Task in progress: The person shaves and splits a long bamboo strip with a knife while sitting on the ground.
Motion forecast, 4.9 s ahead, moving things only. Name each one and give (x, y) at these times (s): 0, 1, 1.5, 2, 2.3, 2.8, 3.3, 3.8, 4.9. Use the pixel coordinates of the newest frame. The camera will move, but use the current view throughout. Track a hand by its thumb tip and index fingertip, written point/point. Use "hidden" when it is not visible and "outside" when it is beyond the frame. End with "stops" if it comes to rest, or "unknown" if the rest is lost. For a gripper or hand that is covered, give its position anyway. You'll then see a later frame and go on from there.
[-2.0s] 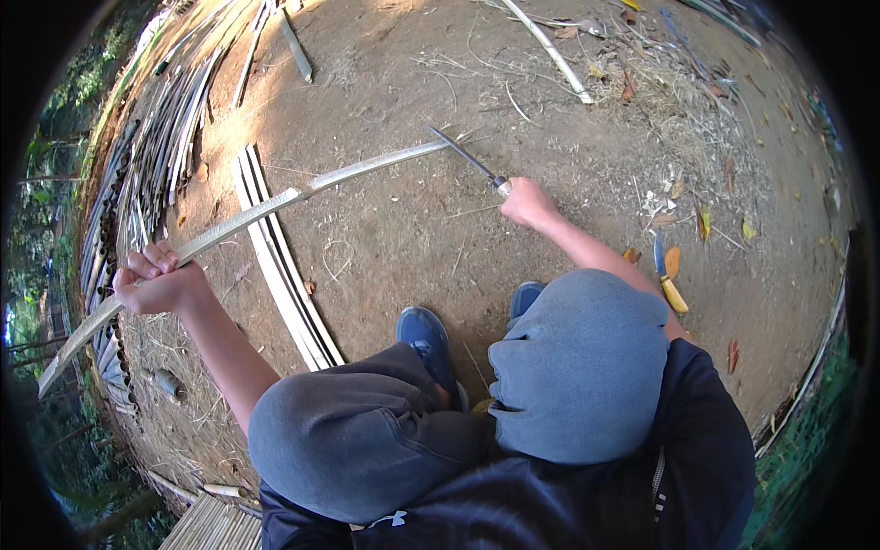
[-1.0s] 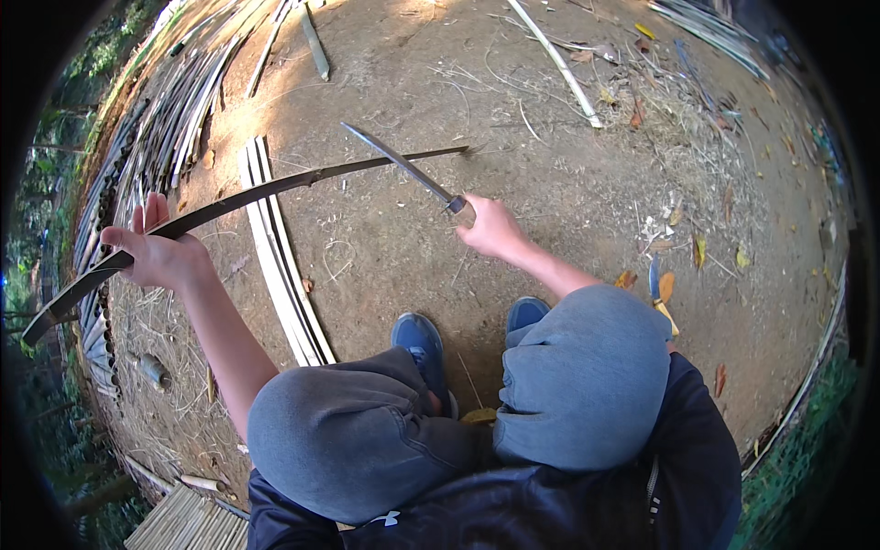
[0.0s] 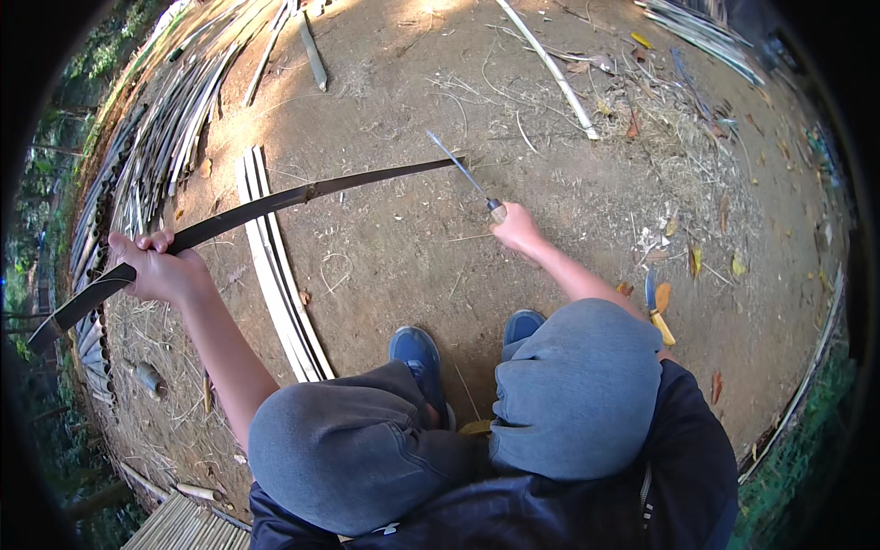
long bamboo strip: (250, 212) (234, 223) (240, 221) (240, 223) (241, 219) (240, 214) (239, 229) stops
knife with perforated blade and pale wooden handle: (480, 190) (344, 208) (351, 205) (384, 207) (406, 202) (414, 198) (369, 208) (404, 226) (373, 218)
left hand: (116, 235)/(120, 251) (109, 249)/(114, 284) (110, 247)/(115, 280) (107, 252)/(111, 280) (106, 250)/(108, 265) (111, 233)/(117, 251) (132, 248)/(128, 266) (123, 253)/(143, 273) (125, 256)/(143, 277)
right hand: (497, 225)/(499, 219) (391, 249)/(390, 232) (400, 246)/(401, 239) (427, 249)/(430, 237) (443, 245)/(446, 233) (444, 243)/(445, 233) (419, 244)/(417, 231) (435, 266)/(433, 248) (420, 254)/(418, 235)

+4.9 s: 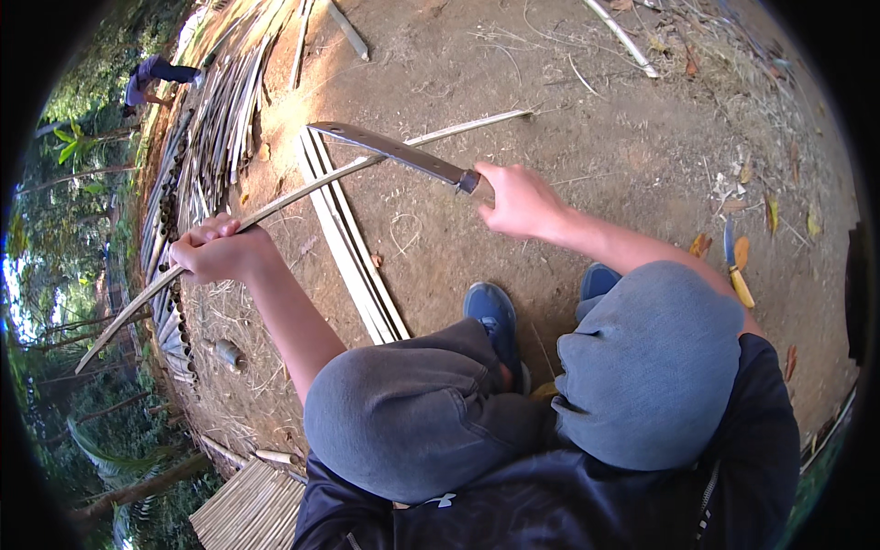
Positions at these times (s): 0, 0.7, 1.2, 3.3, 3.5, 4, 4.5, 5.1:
long bamboo strip: (305, 190) (310, 187) (308, 186) (307, 184) (311, 174) (310, 180) (283, 204) (249, 224)
knife with perforated blade and pale wooden handle: (440, 169) (492, 143) (444, 155) (523, 146) (460, 173) (492, 147) (516, 136) (561, 121)
left hand: (185, 234)/(205, 250) (186, 235)/(206, 248) (184, 234)/(205, 249) (173, 224)/(201, 237) (156, 225)/(177, 231) (166, 226)/(189, 234) (172, 231)/(191, 243) (194, 229)/(196, 239)
right hand: (492, 203)/(489, 185) (522, 186)/(524, 173) (492, 199)/(489, 180) (546, 190)/(549, 184) (507, 209)/(504, 190) (523, 189)/(524, 173) (549, 169)/(552, 162) (575, 152)/(581, 148)

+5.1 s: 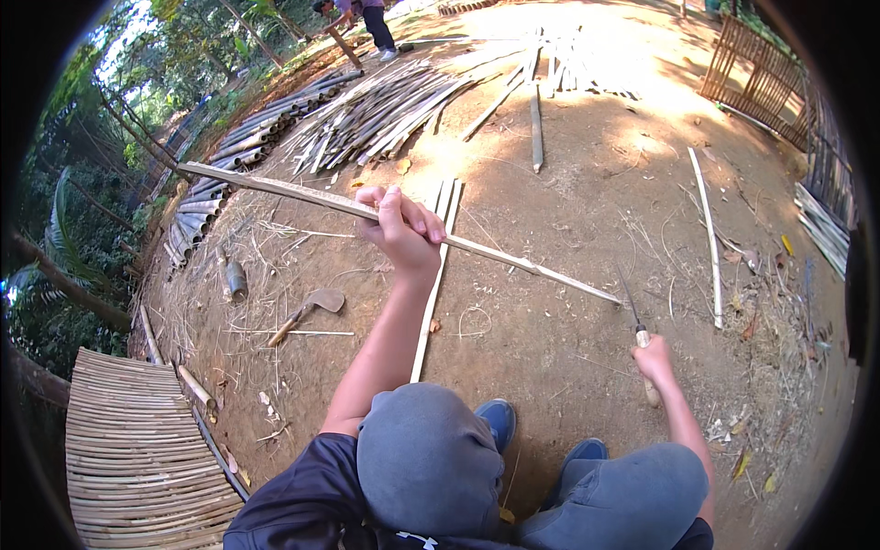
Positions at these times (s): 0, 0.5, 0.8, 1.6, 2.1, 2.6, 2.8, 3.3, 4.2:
knife with perforated blade and pale wooden handle: (638, 323) (597, 180) (602, 196) (633, 204) (632, 199) (615, 186) (610, 185) (612, 184) (594, 162)
left hand: (388, 190)/(383, 199) (400, 189)/(397, 204) (400, 198)/(394, 210) stops
right hand: (632, 351)/(637, 350) (610, 195)/(614, 199) (610, 205)/(615, 213) (630, 225)/(633, 225) (630, 220)/(632, 221) (618, 213)/(621, 217) (615, 212)/(619, 216) (615, 210)/(619, 213) (605, 196)/(601, 193)

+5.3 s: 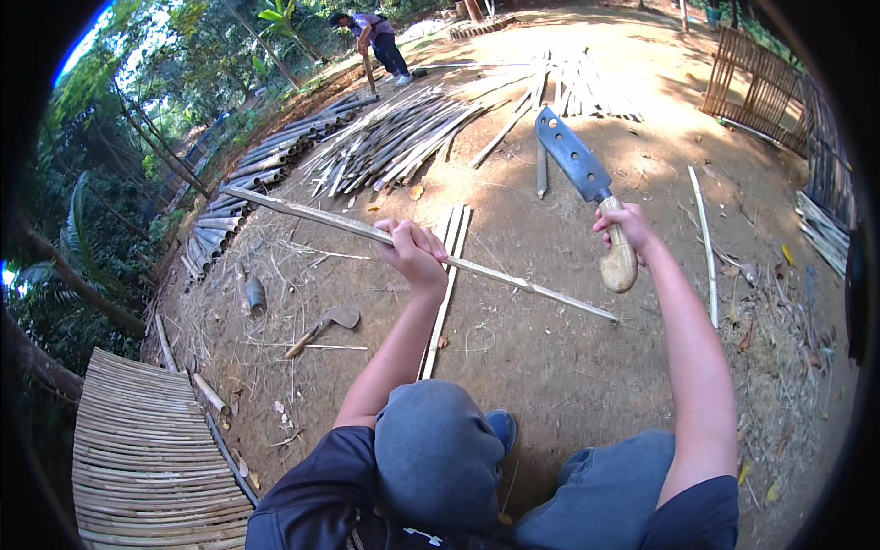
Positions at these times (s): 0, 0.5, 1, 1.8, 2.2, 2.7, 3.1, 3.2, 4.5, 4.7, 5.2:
long bamboo strip: (433, 256) (436, 256) (435, 258) (433, 258) (436, 263) (447, 270) (442, 267) (453, 269) (428, 261) stops
knife with perforated blade and pale wooden handle: (595, 188) (596, 176) (600, 179) (606, 186) (577, 284) (580, 337) (591, 335) (606, 333) (668, 151) (645, 122) (609, 125)
left hand: (404, 222)/(400, 232) (405, 224)/(401, 233) (402, 227)/(402, 238) (402, 225)/(398, 236) (396, 222)/(393, 239) (396, 225)/(396, 244) (397, 226)/(397, 242) (401, 224)/(401, 240) (416, 232)/(413, 247) stops
right hand: (602, 217)/(598, 215) (601, 208)/(595, 203) (602, 209)/(598, 206) (607, 214)/(605, 211) (588, 322)/(595, 316) (595, 373)/(604, 359) (612, 366)/(614, 357) (614, 370)/(618, 361) (714, 137)/(701, 113) (705, 111)/(684, 77) (646, 90)/(634, 53)

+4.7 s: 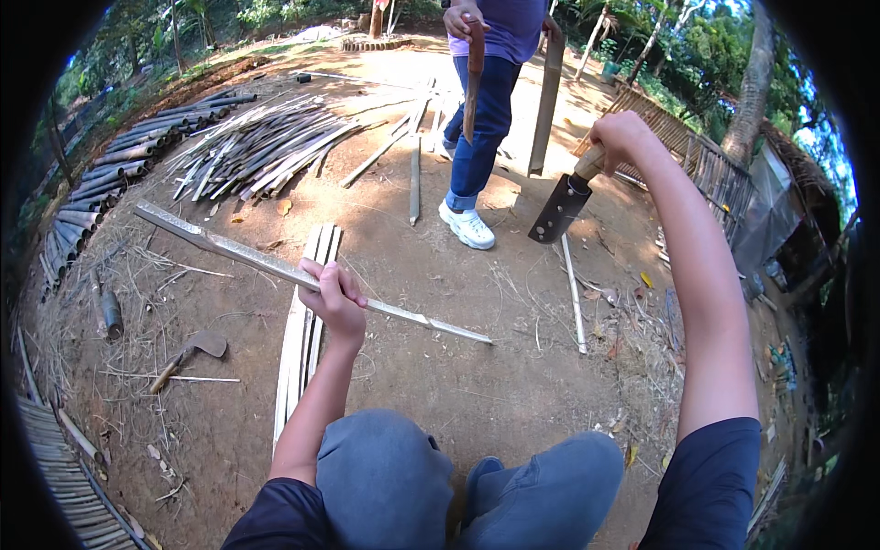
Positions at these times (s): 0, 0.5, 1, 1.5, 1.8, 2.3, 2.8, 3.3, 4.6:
long bamboo strip: (344, 294) (348, 295) (350, 296) (363, 294) (360, 295) (355, 296) (358, 298) (362, 300) (381, 306)
knife with perforated blade and pale wooden handle: (575, 187) (555, 188) (536, 182) (532, 180) (535, 172) (538, 157) (551, 155) (551, 155) hidden
knife with reddish-brown handle: (473, 82) (473, 82) (473, 82) (473, 82) (550, 211) (560, 188) (565, 177) (587, 189) (555, 395)
left hand: (330, 265)/(328, 281) (338, 262)/(336, 280) (338, 262)/(336, 282) (359, 259)/(354, 276) (351, 262)/(348, 279) (349, 262)/(344, 281) (350, 262)/(347, 281) (348, 263)/(344, 282) (331, 258)/(331, 276)
right hand: (616, 179)/(605, 149) (575, 157)/(574, 123) (567, 139)/(555, 122) (560, 127)/(559, 111) (569, 120)/(565, 111) (570, 81)/(562, 69) (569, 106)/(595, 87) (604, 102)/(616, 92) (558, 419)/(564, 417)

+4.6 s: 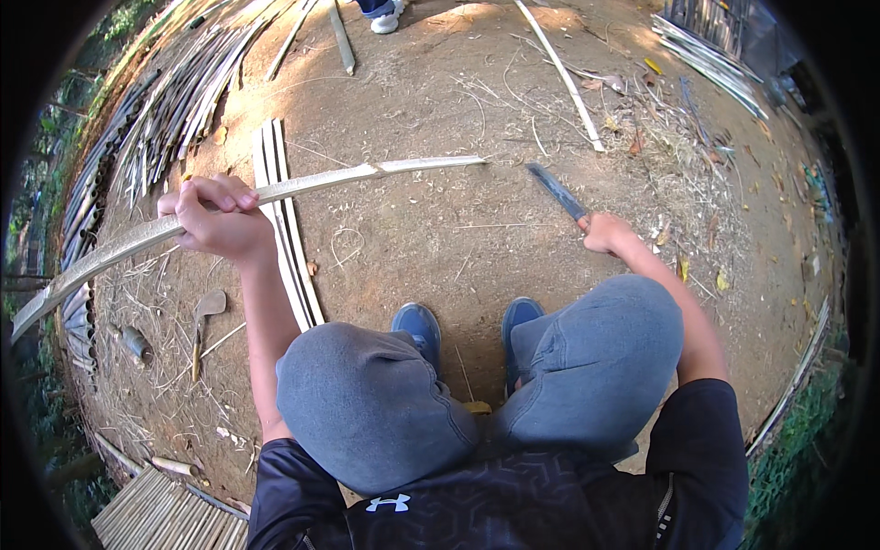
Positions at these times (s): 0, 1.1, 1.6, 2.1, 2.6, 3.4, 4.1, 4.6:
long bamboo strip: (272, 192) (294, 190) (300, 187) (296, 189) (289, 189) (296, 188) (303, 183) (302, 183)
knife with reddish-brown handle: (575, 209) (456, 191) (499, 133) (552, 79) (530, 93) (424, 187) (444, 183) (449, 183)
left hand: (187, 185)/(196, 203) (167, 200)/(202, 215) (167, 202)/(196, 218) (181, 199)/(195, 214) (182, 197)/(196, 207) (178, 196)/(182, 211) stops
right hand: (587, 236)/(595, 231) (472, 221)/(483, 216) (534, 146)/(540, 150) (572, 82)/(593, 76) (550, 111)/(566, 111) (474, 214)/(470, 207) (483, 206)/(480, 199) (491, 205)/(489, 202)

